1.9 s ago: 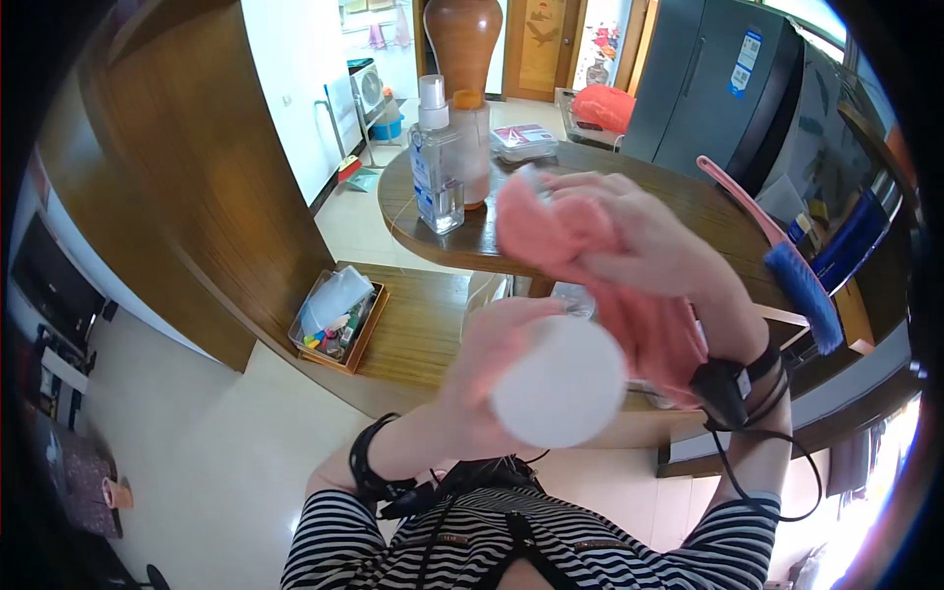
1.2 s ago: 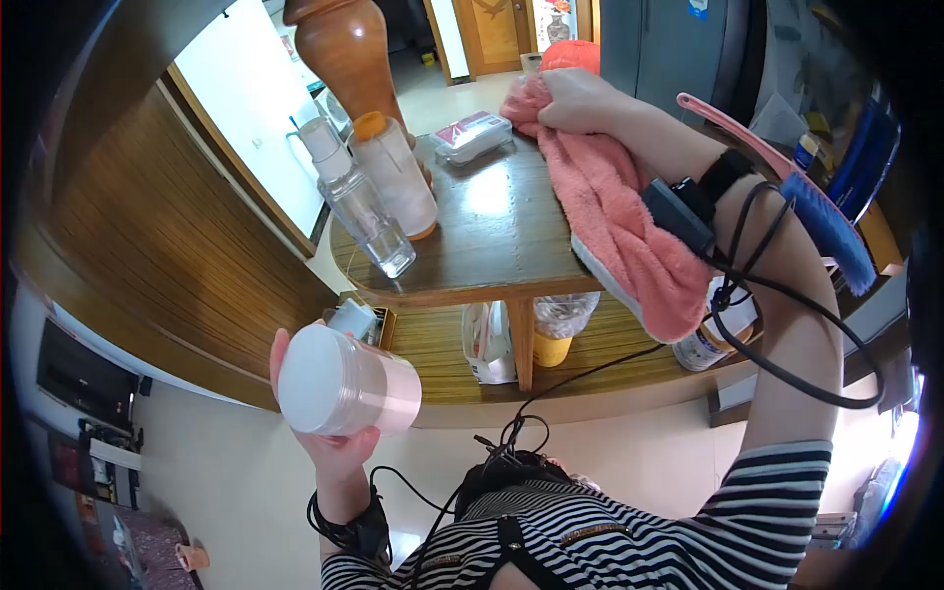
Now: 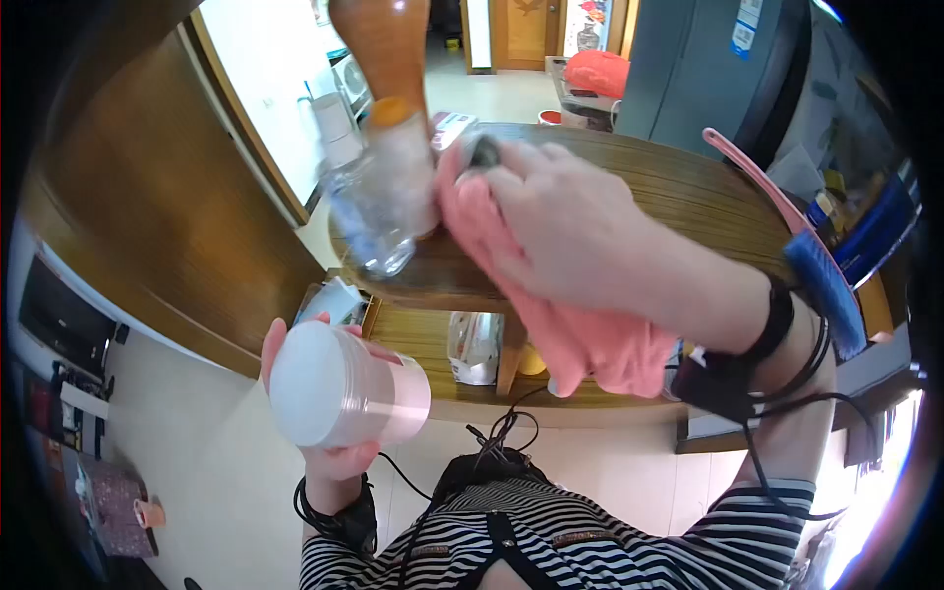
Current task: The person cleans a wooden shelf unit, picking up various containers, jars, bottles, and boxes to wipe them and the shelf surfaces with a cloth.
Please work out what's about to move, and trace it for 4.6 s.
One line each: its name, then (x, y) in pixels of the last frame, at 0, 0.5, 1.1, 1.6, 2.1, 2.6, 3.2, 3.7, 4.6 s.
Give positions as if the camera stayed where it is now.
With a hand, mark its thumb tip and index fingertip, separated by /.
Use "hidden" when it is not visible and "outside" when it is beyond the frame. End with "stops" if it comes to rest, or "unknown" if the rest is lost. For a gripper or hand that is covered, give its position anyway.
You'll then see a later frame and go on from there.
pink cleaning cloth: (553, 317) (667, 297) (648, 319) (685, 302) (729, 273) (741, 278) (740, 282) (720, 307) (723, 287)
white plastic jar: (348, 388) (376, 339) (488, 307) (514, 184) (541, 178) stops
clear spray bottle: (361, 204) hidden hidden hidden hidden hidden hidden (384, 513) (384, 513)
white spool with orange ends: (404, 167) (351, 203) (390, 302) (413, 355) (413, 355) (413, 355) (396, 345) (292, 318) (296, 305)
translucent plastic bag: (333, 302) hidden hidden hidden (376, 353) (395, 349) (395, 348) (318, 322) (328, 321)
left hand: (370, 439)/(270, 314) (351, 418)/(377, 230) (529, 323)/(534, 183) (554, 212)/(483, 108) (405, 359)/(374, 338) (450, 371)/(420, 339) (431, 352)/(437, 334) (319, 325)/(319, 308) (312, 311)/(301, 302)
right hand: (515, 223)/(516, 201) (671, 248)/(648, 199) (639, 242)/(618, 180) (694, 265)/(682, 221) (732, 248)/(719, 208) (750, 239)/(741, 202) (744, 236)/(741, 194) (723, 254)/(712, 193) (740, 245)/(735, 202)

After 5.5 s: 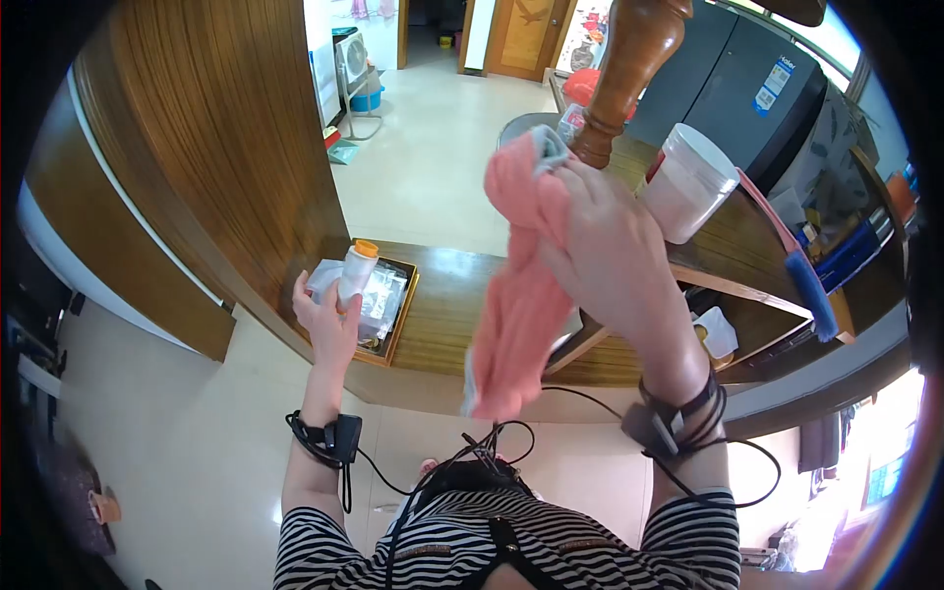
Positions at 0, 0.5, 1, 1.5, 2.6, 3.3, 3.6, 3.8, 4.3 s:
pink cleaning cloth: (522, 280) (453, 205) (609, 345) (630, 388) (479, 421) (406, 516) (398, 525) (398, 517) (379, 520)
clear spray bottle: (385, 509) (385, 509) (385, 509) (385, 509) (385, 509) (385, 509) (385, 509) (385, 509) (362, 508)
white spool with orange ends: (356, 273) (334, 286) (402, 245) (636, 147) hidden hidden hidden hidden hidden
left hand: (356, 293)/(337, 276) (341, 304)/(320, 290) (373, 261)/(375, 227) (594, 120)/(562, 28) (363, 508)/(360, 497) (450, 559)/(439, 544) (474, 550)/(463, 537) (464, 546)/(458, 533) (461, 552)/(453, 538)
right hand: (558, 219)/(558, 161) (495, 134)/(498, 130) (636, 292)/(654, 255) (637, 383)/(656, 353) (491, 407)/(479, 386) (386, 513)/(374, 511) (403, 528)/(390, 525) (405, 517)/(392, 517) (379, 516)/(360, 510)

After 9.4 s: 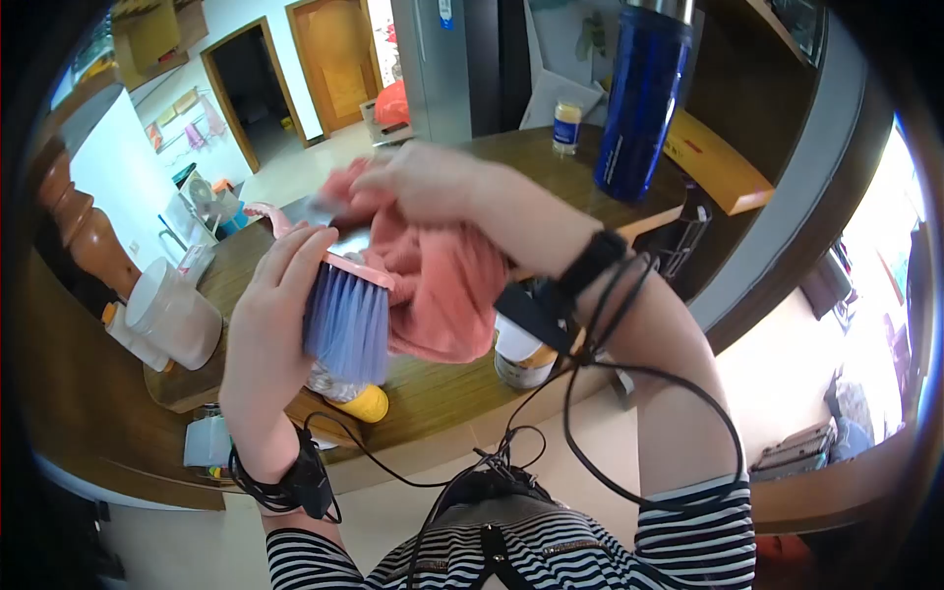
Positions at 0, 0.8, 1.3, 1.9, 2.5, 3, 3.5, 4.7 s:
pink cleaning cloth: (435, 273) (500, 270) (580, 320) (501, 278) (518, 292) (565, 312) (712, 335) (681, 345)
pink brush with blue bristles: (339, 288) (415, 302) (415, 302) (415, 302) (425, 298) (411, 288) (375, 270) (375, 270)
small toothpick jar with blue label: (565, 128) (565, 128) (489, 158) (360, 223) (436, 225) (423, 221) (328, 386) (468, 362)
left hand: (315, 301)/(332, 226) (474, 143)/(504, 81) (589, 129)/(589, 104) (347, 179)/(321, 175) (432, 203)/(417, 181) (413, 202)/(396, 177) (340, 433)/(282, 370) (475, 366)/(463, 346)
right hand: (380, 205)/(359, 199) (510, 232)/(515, 212) (520, 257)/(511, 212) (477, 193)/(473, 185) (531, 216)/(531, 197) (567, 249)/(554, 226) (728, 329)/(716, 304) (710, 326)/(687, 304)

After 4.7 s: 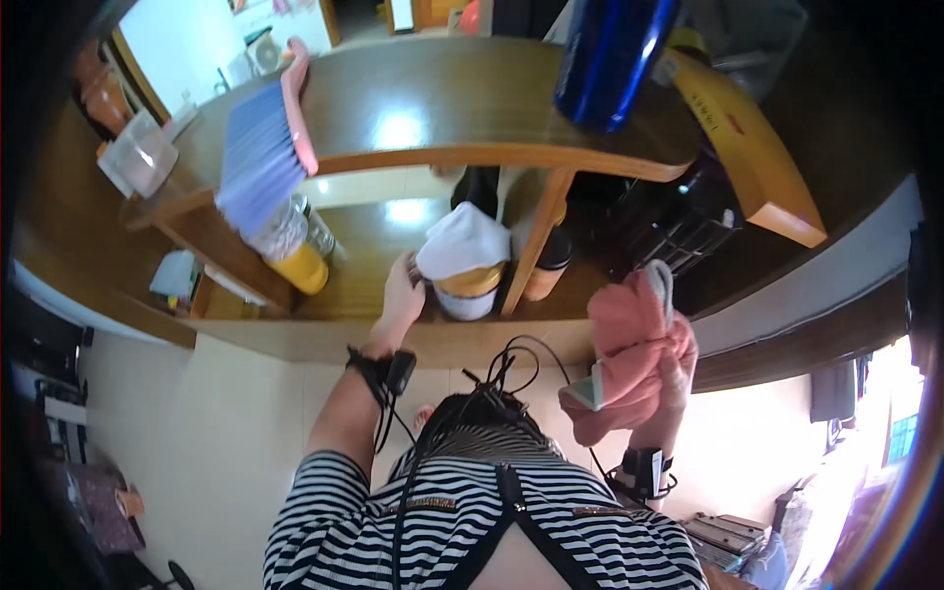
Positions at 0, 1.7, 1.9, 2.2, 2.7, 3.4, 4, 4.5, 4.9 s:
pink cleaning cloth: (627, 354) (565, 217) (548, 143) (560, 190) (671, 286) (622, 319) (610, 336) (592, 335) (577, 330)
tall blue thermos: (612, 52) outside outside outside outside outside outside (675, 14) (668, 31)
left hand: (416, 275)/(411, 251) (535, 25)/outside (533, 26)/outside (532, 22)/outside (619, 15)/outside (665, 54)/outside (706, 68)/outside (707, 80)/outside (704, 88)/outside
right hand: (669, 352)/(660, 312) (545, 85)/(541, 69) (528, 28)/(529, 24) (552, 106)/(549, 77) (682, 263)/(696, 230) (633, 308)/(637, 274) (613, 323)/(615, 286) (600, 323)/(600, 286) (587, 324)/(585, 286)

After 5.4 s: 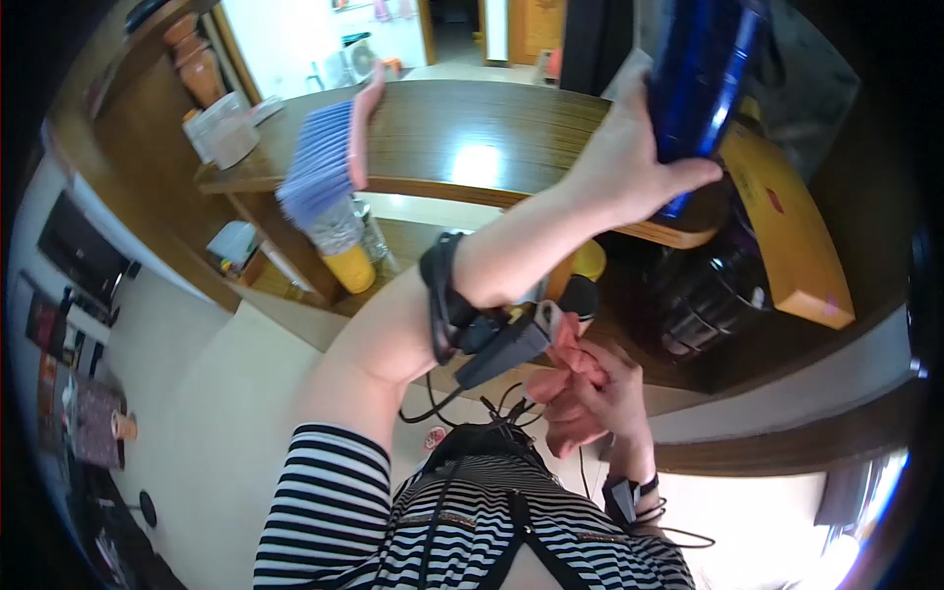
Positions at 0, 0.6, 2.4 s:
pink cleaning cloth: (566, 386) (565, 382) (650, 554)
tall blue thermos: (702, 81) (688, 105) (688, 105)
left hand: (711, 172)/(645, 67) (367, 191)/(343, 131) (651, 529)/(668, 530)
right hand: (575, 376)/(577, 342) (582, 374)/(584, 341) outside

